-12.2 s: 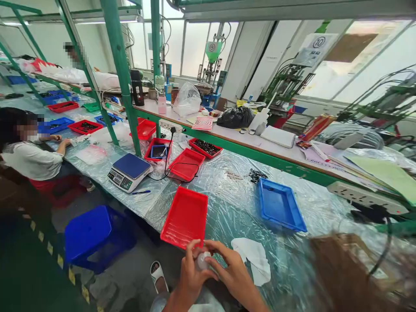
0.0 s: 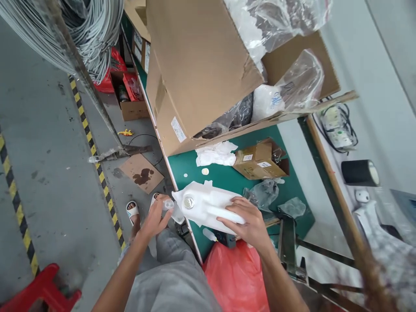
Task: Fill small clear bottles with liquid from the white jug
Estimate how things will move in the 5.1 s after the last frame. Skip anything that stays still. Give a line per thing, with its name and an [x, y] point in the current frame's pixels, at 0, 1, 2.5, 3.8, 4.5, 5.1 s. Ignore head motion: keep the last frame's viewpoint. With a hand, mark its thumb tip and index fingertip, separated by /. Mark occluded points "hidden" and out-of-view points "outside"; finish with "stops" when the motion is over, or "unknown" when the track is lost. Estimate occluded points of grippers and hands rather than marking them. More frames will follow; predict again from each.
small clear plastic bottle: [167, 206] [153, 205] [148, 209] [144, 208] stops
white plastic jug: [209, 206] [193, 204] [188, 205] [185, 204] stops
small translucent funnel: [169, 205] [155, 203] [150, 206] [147, 205] stops
left hand: [169, 209]/[171, 202] [153, 205]/[158, 201] [149, 210]/[152, 201] [146, 209]/[149, 203] stops
right hand: [217, 215]/[223, 213] [183, 211]/[191, 211] [171, 212]/[178, 211] [162, 211]/[171, 210] [156, 213]/[167, 212] [153, 213]/[165, 212]

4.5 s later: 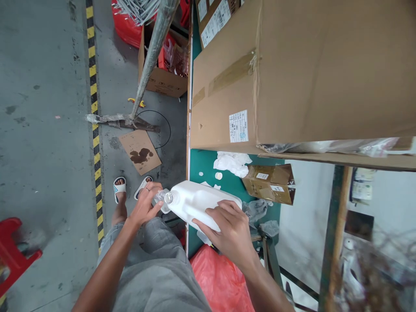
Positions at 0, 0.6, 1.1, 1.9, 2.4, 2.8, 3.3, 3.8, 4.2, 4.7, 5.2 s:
small clear plastic bottle: [158, 198] [156, 198] [154, 198] [154, 198] [153, 198] [153, 198] [153, 197] [153, 197] [151, 194] stops
white plastic jug: [202, 205] [198, 203] [195, 203] [194, 204] stops
left hand: [161, 200]/[164, 192] [160, 199]/[162, 192] [159, 199]/[160, 192] [158, 200]/[158, 189] [158, 202]/[156, 188] [153, 199]/[156, 188] [154, 198]/[155, 188] [155, 198]/[155, 184] [155, 196]/[155, 180] stops
right hand: [195, 215]/[205, 216] [191, 214]/[200, 214] [188, 213]/[198, 214] [186, 214]/[197, 215] stops

